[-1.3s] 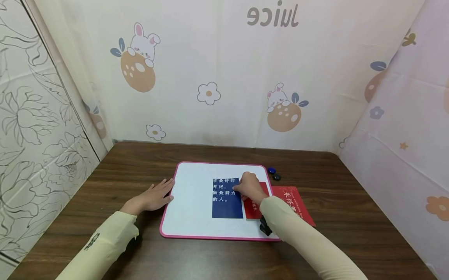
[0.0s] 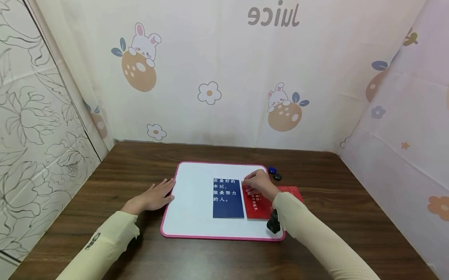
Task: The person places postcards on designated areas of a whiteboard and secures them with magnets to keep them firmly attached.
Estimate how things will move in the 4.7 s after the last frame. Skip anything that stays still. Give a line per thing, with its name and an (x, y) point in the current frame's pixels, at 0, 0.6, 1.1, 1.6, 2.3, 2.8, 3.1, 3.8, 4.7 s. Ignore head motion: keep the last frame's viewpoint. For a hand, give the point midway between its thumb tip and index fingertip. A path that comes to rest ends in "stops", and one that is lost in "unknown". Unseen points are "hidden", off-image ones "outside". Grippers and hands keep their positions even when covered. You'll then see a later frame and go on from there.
right hand: (251, 182) (265, 175) (273, 171) (280, 170) (287, 173) stops

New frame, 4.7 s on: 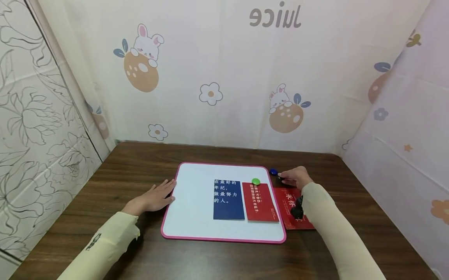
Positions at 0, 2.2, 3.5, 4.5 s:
black round magnet: (279, 177) (255, 175) (246, 177) (235, 177)
right hand: (289, 175) (263, 173) (255, 174) (242, 174)

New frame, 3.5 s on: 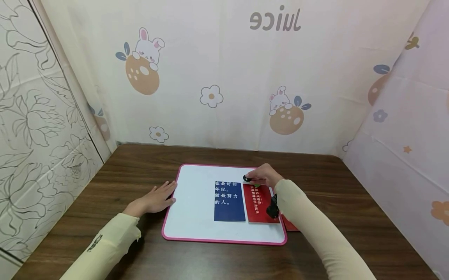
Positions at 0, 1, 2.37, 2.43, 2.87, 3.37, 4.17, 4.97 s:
black round magnet: (247, 178) (235, 179) (228, 181) stops
right hand: (255, 175) (242, 176) (234, 178) (234, 178) (233, 178) (233, 179) (236, 178) (253, 175)

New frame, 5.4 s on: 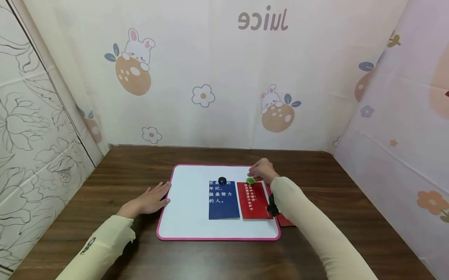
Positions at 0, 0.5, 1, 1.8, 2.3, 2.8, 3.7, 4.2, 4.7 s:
red postcard with four large characters: (284, 220) (284, 220) (284, 220) (284, 220) (284, 220) (284, 220) (284, 206) stops
right hand: (256, 173) (271, 174) (280, 178) (295, 183) (302, 189) (306, 194) stops

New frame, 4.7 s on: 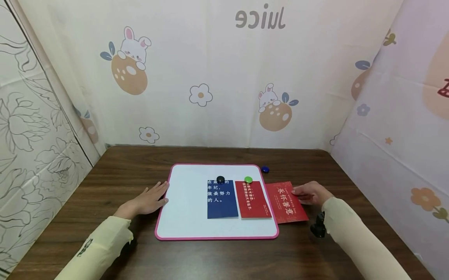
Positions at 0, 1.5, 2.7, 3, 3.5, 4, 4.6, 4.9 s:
red postcard with four large characters: (286, 201) (282, 195) (263, 192) (260, 191) (257, 191) (252, 189) (246, 189) (241, 189)
right hand: (302, 192) (296, 186) (278, 182) (275, 182) (272, 180) (268, 180) (262, 179) (258, 178)

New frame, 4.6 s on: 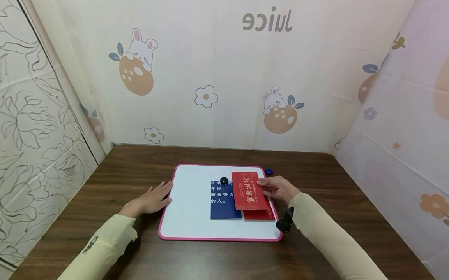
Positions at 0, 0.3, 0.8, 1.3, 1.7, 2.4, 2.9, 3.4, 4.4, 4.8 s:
red postcard with four large characters: (249, 191) (244, 191) (238, 190) (234, 190) (229, 190) (222, 192) (217, 193) (212, 193) (201, 193) (198, 194)
right hand: (266, 181) (262, 180) (257, 179) (252, 179) (248, 179) (240, 181) (235, 182) (230, 182) (220, 182) (217, 182)

